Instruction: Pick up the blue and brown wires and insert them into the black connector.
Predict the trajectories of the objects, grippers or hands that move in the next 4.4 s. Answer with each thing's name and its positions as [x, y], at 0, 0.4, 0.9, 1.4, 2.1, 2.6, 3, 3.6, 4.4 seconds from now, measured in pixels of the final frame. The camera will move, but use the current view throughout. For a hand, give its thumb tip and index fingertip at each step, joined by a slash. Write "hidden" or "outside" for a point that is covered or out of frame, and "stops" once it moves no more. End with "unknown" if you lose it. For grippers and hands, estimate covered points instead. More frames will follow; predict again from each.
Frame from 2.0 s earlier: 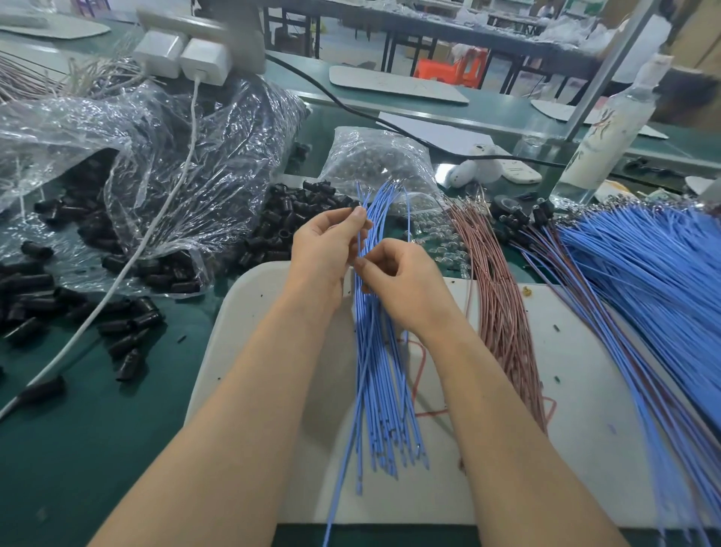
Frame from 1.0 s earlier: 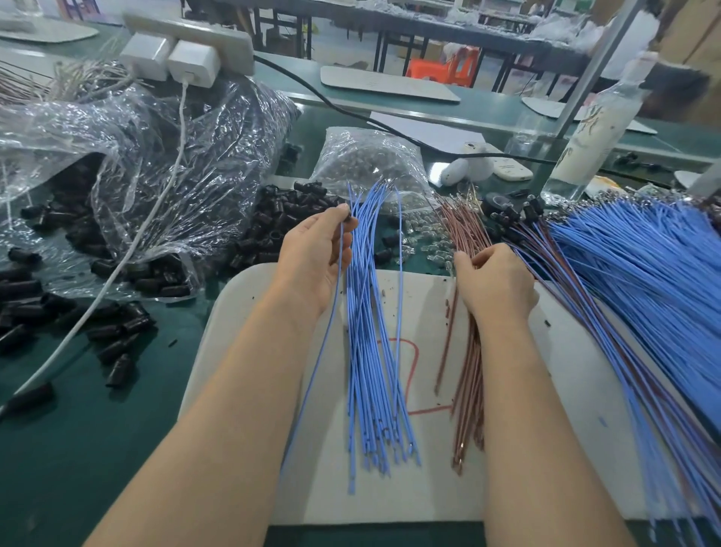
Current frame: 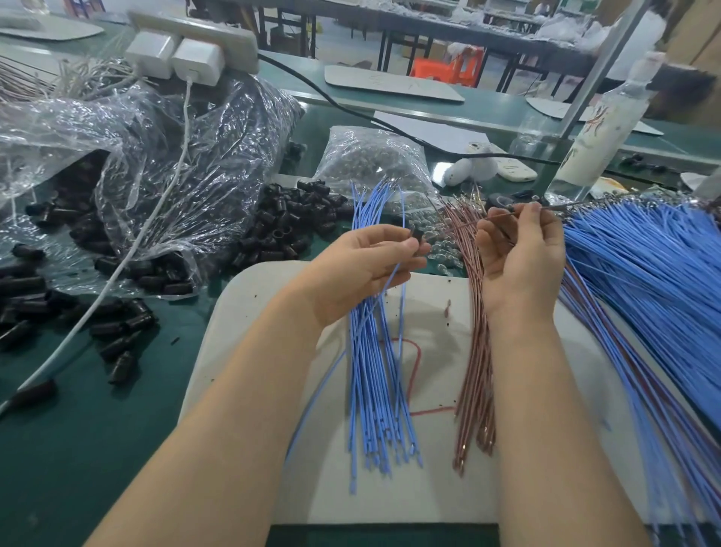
blue wire: [337, 361] [328, 348] hidden hidden hidden hidden hidden [282, 314] [264, 320]
brown wire: [586, 203] [541, 223] [572, 212] [573, 217] [560, 219] [550, 226] [549, 225] [572, 210] [544, 242]
black connector: [416, 237] [406, 227] [390, 238] [391, 243] [396, 242] [396, 245] [396, 246] [375, 228] [386, 232]
left hand: [413, 245]/[418, 241] [407, 238]/[410, 232] [390, 244]/[397, 237] [390, 246]/[393, 238] [398, 244]/[397, 240] [398, 248]/[397, 244] [397, 248]/[398, 245] [372, 239]/[386, 224] [382, 237]/[391, 223]
right hand: [529, 205]/[518, 208] [427, 217]/[415, 222] [447, 207]/[436, 215] [441, 207]/[430, 218] [416, 228]/[408, 232] [416, 231]/[409, 237] [411, 231]/[406, 238] [433, 211]/[422, 208] [409, 215]/[401, 214]

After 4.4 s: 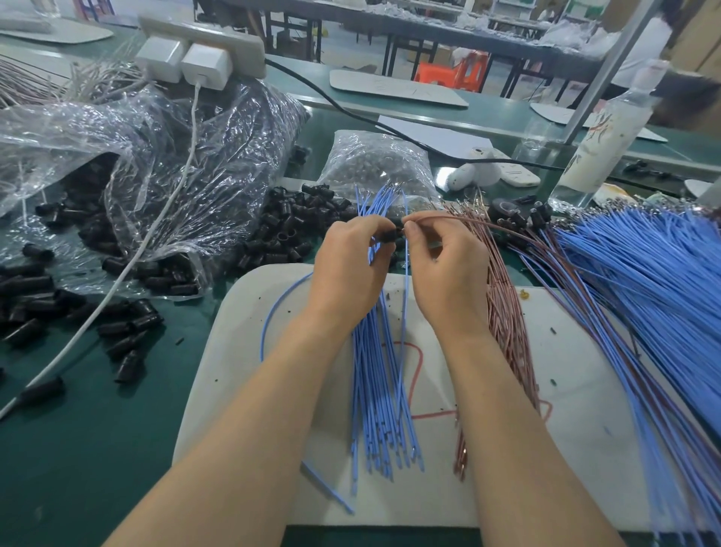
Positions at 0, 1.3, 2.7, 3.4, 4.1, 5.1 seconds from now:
blue wire: [267, 321] [259, 319] [263, 295] [259, 291] [256, 290] [263, 300]
brown wire: [546, 248] [523, 281] [561, 267] [557, 269] [528, 309] [506, 326]
black connector: [390, 236] [393, 240] [391, 240] [388, 237] [397, 231] [403, 226]
right hand: [412, 220]/[405, 218] [412, 221]/[403, 229] [436, 223]/[432, 218] [430, 218]/[421, 216] [385, 234]/[399, 238] [396, 229]/[404, 233]

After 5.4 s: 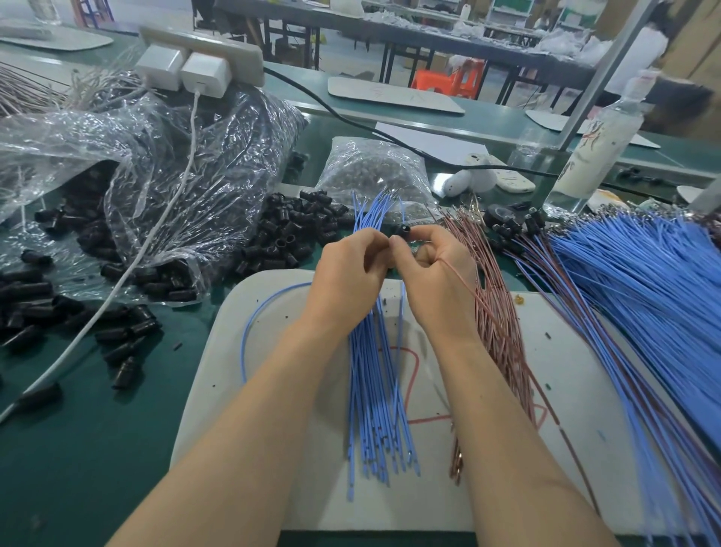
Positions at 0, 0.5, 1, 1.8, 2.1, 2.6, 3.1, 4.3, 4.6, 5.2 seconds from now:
blue wire: [261, 306] [259, 306] [259, 307] [255, 304] [255, 304] [256, 304] [259, 300] [256, 297] [247, 296] [248, 297]
brown wire: [504, 329] [500, 338] [520, 320] [511, 336] [508, 335] [497, 344] [503, 342] [509, 321] [515, 306] [503, 318]
black connector: [400, 231] [407, 231] [409, 230] [403, 239] [401, 240] [404, 236] [392, 243] [397, 252] [383, 245] [387, 250]
left hand: [387, 247]/[393, 250] [387, 252]/[386, 262] [390, 258]/[392, 260] [387, 255]/[392, 256] [383, 255]/[388, 258] [383, 253]/[381, 262] [385, 257]/[393, 243] [390, 260]/[399, 245] [378, 256]/[385, 240] [380, 257]/[390, 242]
right hand: [396, 234]/[401, 238] [401, 231]/[405, 237] [400, 232]/[409, 241] [393, 239]/[401, 243] [389, 242]/[398, 243] [393, 236]/[401, 240] [414, 211]/[393, 239] [406, 222]/[418, 247] [408, 229]/[407, 232] [403, 252]/[402, 247]

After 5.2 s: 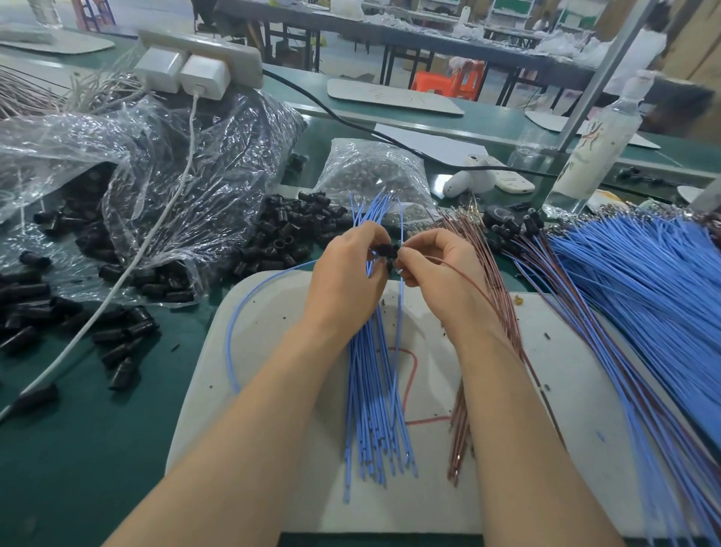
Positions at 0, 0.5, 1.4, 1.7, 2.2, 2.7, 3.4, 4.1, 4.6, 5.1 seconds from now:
blue wire: [246, 299] [240, 299] [239, 302] [240, 300] [256, 294] [252, 293] [257, 300] [273, 308] [286, 301] [295, 307]
brown wire: [501, 319] [503, 305] [501, 302] [497, 305] [523, 293] [526, 295] [519, 313] [517, 316] [503, 323] [496, 326]
black connector: [385, 252] [383, 245] [387, 253] [391, 261] [379, 236] [379, 238] [389, 243] [423, 237] [407, 238] [406, 243]
left hand: [378, 258]/[388, 243] [378, 255]/[384, 242] [381, 258]/[387, 245] [385, 267]/[390, 255] [376, 245]/[379, 231] [374, 249]/[385, 233] [394, 253]/[406, 240] [384, 242]/[388, 252] [385, 244]/[391, 253] [382, 253]/[390, 254]
right hand: [401, 253]/[400, 248] [398, 245]/[397, 239] [407, 236]/[404, 244] [405, 237]/[402, 248] [423, 229]/[418, 249] [408, 229]/[409, 228] [398, 236]/[397, 242] [412, 232]/[413, 237] [391, 237]/[391, 241] [390, 244]/[385, 248]

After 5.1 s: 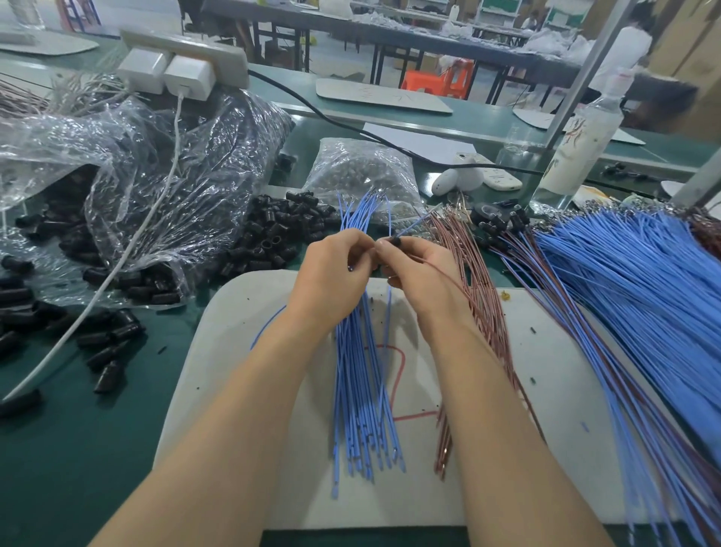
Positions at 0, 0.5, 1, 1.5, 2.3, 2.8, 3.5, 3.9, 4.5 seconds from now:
blue wire: [284, 307] [422, 234] [453, 221] [474, 219] [489, 217] [474, 220] [468, 220] stops
brown wire: [482, 321] [507, 317] [495, 317] [506, 312] [515, 311] [514, 308] [508, 310] [508, 308] [507, 302]
black connector: [393, 241] [378, 254] [377, 252] [381, 253] [372, 254] [325, 252] hidden hidden hidden
left hand: [369, 251]/[378, 253] [381, 259]/[383, 256] [381, 255]/[379, 251] [386, 256]/[386, 252] [376, 257]/[373, 254] [324, 246]/[323, 233] [309, 245]/[311, 225] [306, 241]/[308, 233] [349, 226]/[352, 219]
right hand: [377, 242]/[372, 247] [441, 219]/[422, 232] [418, 225]/[403, 237] [438, 220]/[432, 229] [457, 220]/[449, 224] [456, 218]/[443, 225] [443, 220]/[434, 226] [443, 221]/[434, 225] [439, 216]/[434, 220]

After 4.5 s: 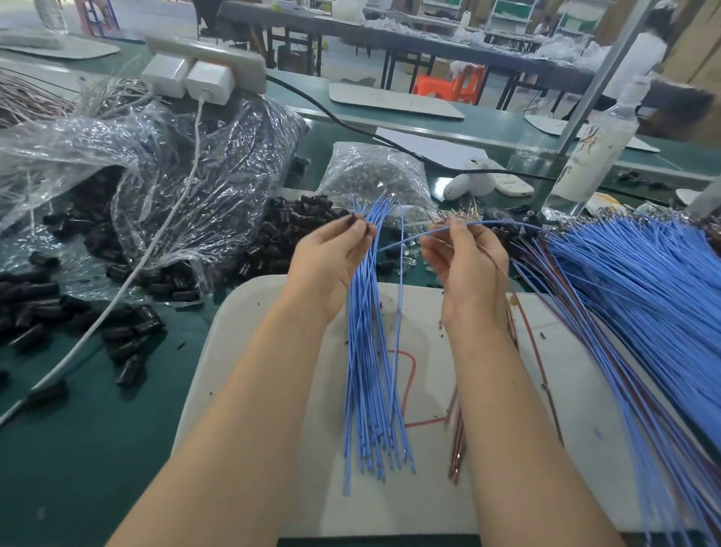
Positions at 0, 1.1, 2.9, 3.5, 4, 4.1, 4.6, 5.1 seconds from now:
blue wire: [479, 222] [483, 218] [395, 284] [390, 288] [379, 363] [387, 365] [397, 373] [396, 366]
brown wire: [520, 307] [517, 312] [552, 276] [516, 314] [506, 326] [495, 331] [477, 331] [476, 340]
black connector: [365, 227] [373, 250] [341, 223] [304, 188] [361, 214] [372, 215] [381, 217] [371, 214]
left hand: [364, 229]/[367, 222] [377, 257]/[389, 244] [343, 217]/[354, 217] [308, 184]/[327, 180] [359, 210]/[372, 211] [371, 215]/[385, 216] [387, 222]/[389, 226] [377, 217]/[377, 220]
right hand: [453, 220]/[448, 225] [465, 217]/[455, 221] [366, 237]/[368, 261] [401, 237]/[395, 282] [385, 244]/[374, 274] [386, 240]/[372, 260] [375, 247]/[370, 257] [367, 257]/[366, 266]

